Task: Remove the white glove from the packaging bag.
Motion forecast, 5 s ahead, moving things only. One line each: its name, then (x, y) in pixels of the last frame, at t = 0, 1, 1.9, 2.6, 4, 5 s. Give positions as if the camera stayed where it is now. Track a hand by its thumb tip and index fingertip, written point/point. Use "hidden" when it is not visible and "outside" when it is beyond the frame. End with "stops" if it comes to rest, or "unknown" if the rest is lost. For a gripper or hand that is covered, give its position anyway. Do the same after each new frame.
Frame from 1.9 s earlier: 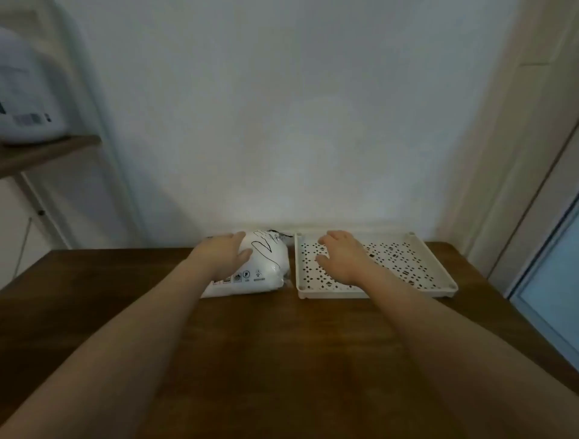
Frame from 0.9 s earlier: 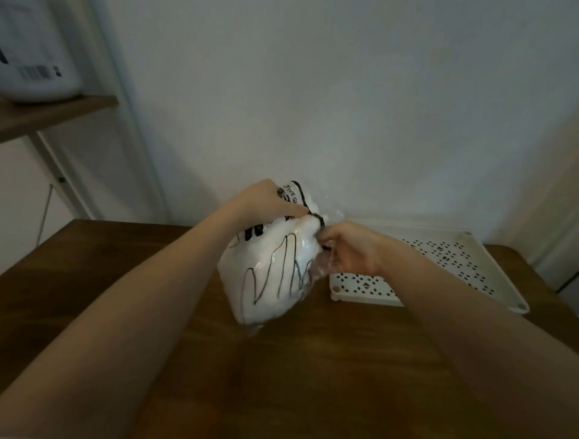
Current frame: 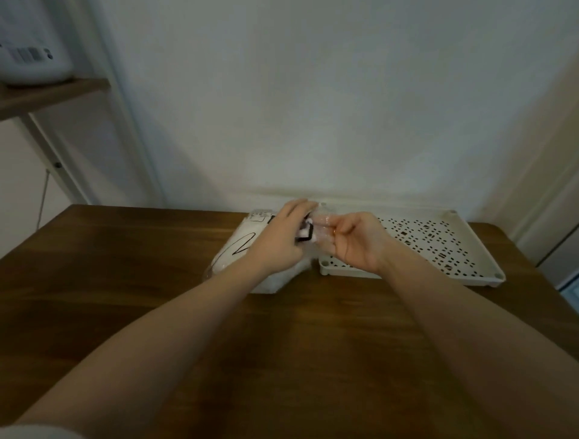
plastic bag of gloves: (261, 251) (246, 239) (266, 230) (249, 230) (249, 222) (249, 222)
white disposable glove: hidden hidden (319, 232) (312, 241) (363, 237) (397, 228)
left hand: (299, 241)/(315, 198) (241, 227)/(270, 205) (307, 226)/(273, 226) (267, 259)/(282, 247) (349, 187)/(363, 204) (378, 203)/(387, 210)
right hand: (332, 236)/(304, 221) (278, 235)/(267, 228) (317, 214)/(317, 215) (322, 226)/(315, 223) (394, 239)/(382, 228) (399, 219)/(393, 215)

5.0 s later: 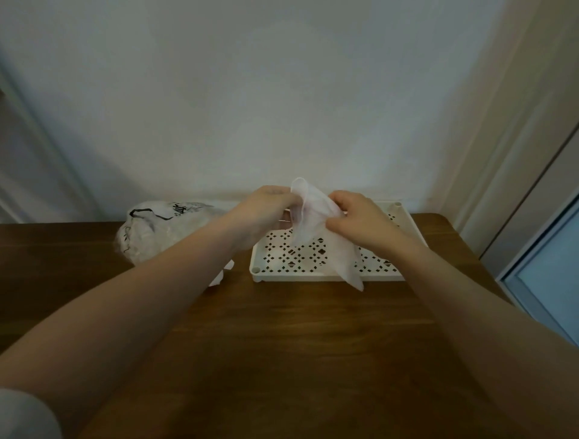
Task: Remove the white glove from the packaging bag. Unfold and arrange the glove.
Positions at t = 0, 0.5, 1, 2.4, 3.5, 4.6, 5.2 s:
plastic bag of gloves: (170, 232) (170, 232) (170, 232) (170, 232) (166, 236) (167, 248) (163, 239)
white disposable glove: (324, 228) (341, 212) (343, 203) (308, 238) (262, 264) stops
white disposable glove: hidden hidden hidden hidden hidden (242, 280) (218, 252)
left hand: (300, 204)/(308, 211) (305, 168)/(309, 183) (315, 195)/(321, 204) (275, 249)/(297, 242) (186, 267)/(208, 239) (182, 229)/(175, 216) (178, 223)/(207, 231)
right hand: (325, 219)/(319, 215) (358, 197)/(346, 206) (358, 216)/(345, 204) (345, 236)/(324, 226) (207, 261)/(211, 267) (245, 256)/(244, 272) (216, 232)/(203, 219)

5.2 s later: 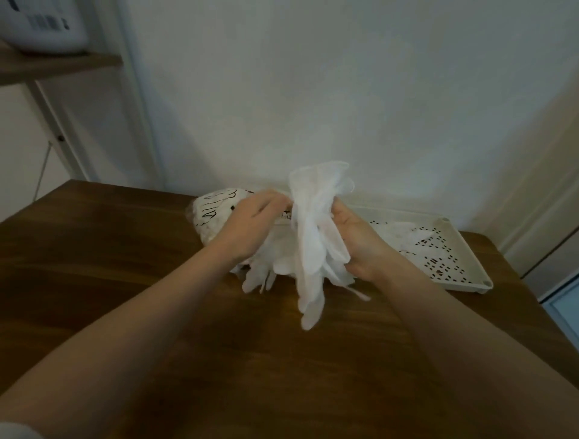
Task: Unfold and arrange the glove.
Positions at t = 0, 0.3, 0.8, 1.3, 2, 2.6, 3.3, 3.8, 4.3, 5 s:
white disposable glove: (317, 231) (295, 241) (346, 237) (399, 258) (429, 242) (451, 221) (418, 228) (415, 238) stops
white disposable glove: hidden hidden (279, 292) (283, 291) (283, 291) (283, 291) (283, 291) (283, 291) (286, 290) (338, 228)
left hand: (284, 200)/(298, 212) (276, 202)/(271, 223) (250, 251)/(242, 261) (374, 228)/(363, 226) (404, 214)/(396, 208) (391, 193)/(390, 190) (340, 233)/(346, 236) (349, 209)/(357, 210) (301, 245)/(307, 243) (304, 261)/(305, 257)
right hand: (308, 214)/(297, 201) (313, 214)/(297, 222) (344, 206)/(332, 202) (364, 224)/(341, 225) (380, 218)/(375, 215) (425, 208)/(424, 205) (395, 241)/(399, 257) (366, 227)/(360, 224) (291, 243)/(295, 243) (363, 199)/(353, 204)

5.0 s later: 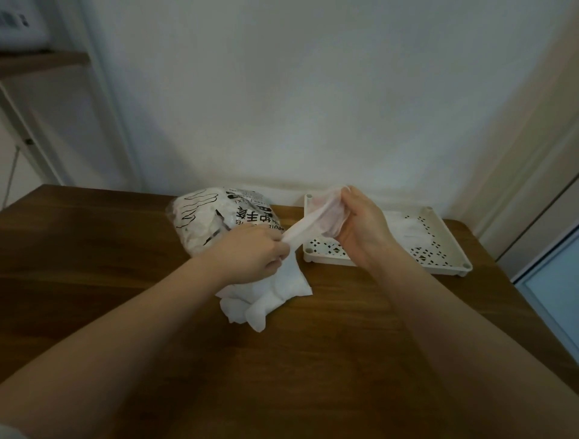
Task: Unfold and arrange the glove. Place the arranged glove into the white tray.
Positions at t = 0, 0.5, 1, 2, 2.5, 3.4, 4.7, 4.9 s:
white disposable glove: (318, 220) (355, 213) (374, 233) (400, 236) (384, 230) (379, 233) stops
white disposable glove: (264, 294) (264, 294) (264, 294) (264, 294) (264, 294) (264, 294) (264, 269) (251, 259)
left hand: (286, 254)/(288, 251) (335, 206)/(329, 201) (377, 186)/(383, 194) (373, 203)/(368, 209) (348, 204)/(339, 205) (338, 206)/(341, 207) (262, 214)/(252, 229) (240, 190)/(237, 206)
right hand: (342, 190)/(331, 196) (373, 170)/(356, 158) (385, 178)/(381, 180) (392, 220)/(384, 224) (400, 222)/(404, 218) (306, 268)/(300, 268) (270, 250)/(271, 253) (266, 252)/(256, 259)

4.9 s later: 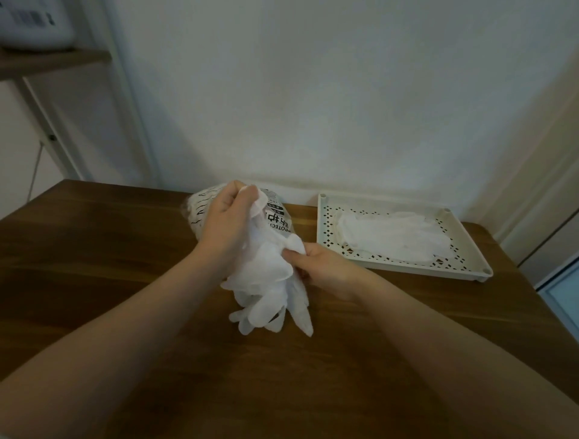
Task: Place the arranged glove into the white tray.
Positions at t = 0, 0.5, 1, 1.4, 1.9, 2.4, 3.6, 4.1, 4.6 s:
white disposable glove: (264, 258) (275, 248) (335, 230) (386, 238) (415, 210) (419, 206) (398, 237) stops
left hand: (255, 188)/(252, 204) (286, 190)/(286, 201) (285, 189)/(293, 197) (361, 217)/(352, 218) (381, 165)/(385, 177) (385, 198)/(387, 206) (301, 252)/(298, 258) (285, 273)/(294, 264) (291, 310)/(290, 286)
right hand: (279, 251)/(269, 258) (268, 239)/(272, 240) (357, 208)/(351, 219) (390, 201)/(381, 216) (441, 195)/(435, 200) (427, 218)/(427, 222) (273, 307)/(278, 299) (284, 307)/(282, 295) (313, 232)/(316, 254)

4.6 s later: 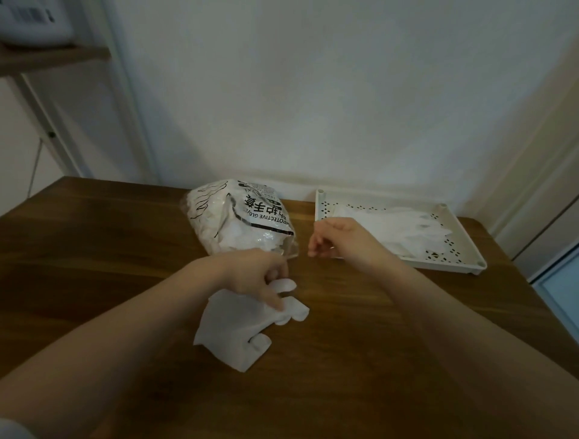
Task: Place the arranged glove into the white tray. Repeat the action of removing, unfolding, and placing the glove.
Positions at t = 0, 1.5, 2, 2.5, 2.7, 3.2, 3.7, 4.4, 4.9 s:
plastic bag of gloves: (242, 220) (242, 220) (242, 220) (242, 220) (242, 220) (242, 220) (242, 220) (251, 226) (249, 239)
white disposable glove: (242, 324) (373, 222) (363, 230) (375, 223) (390, 218) (393, 227) stops
left hand: (290, 302)/(289, 279) (340, 225)/(344, 224) (332, 188)/(337, 186) (364, 177)/(366, 176) (355, 185)/(366, 181) (350, 197)/(362, 199) (355, 226)/(341, 204) (281, 230)/(290, 198) (272, 209)/(288, 215)
right hand: (311, 225)/(314, 247) (389, 200)/(380, 182) (395, 221)/(385, 210) (377, 215)/(363, 213) (412, 223)/(392, 218) (423, 212)/(426, 209) (369, 238)/(376, 213) (267, 278)/(251, 266) (284, 224)/(289, 210)

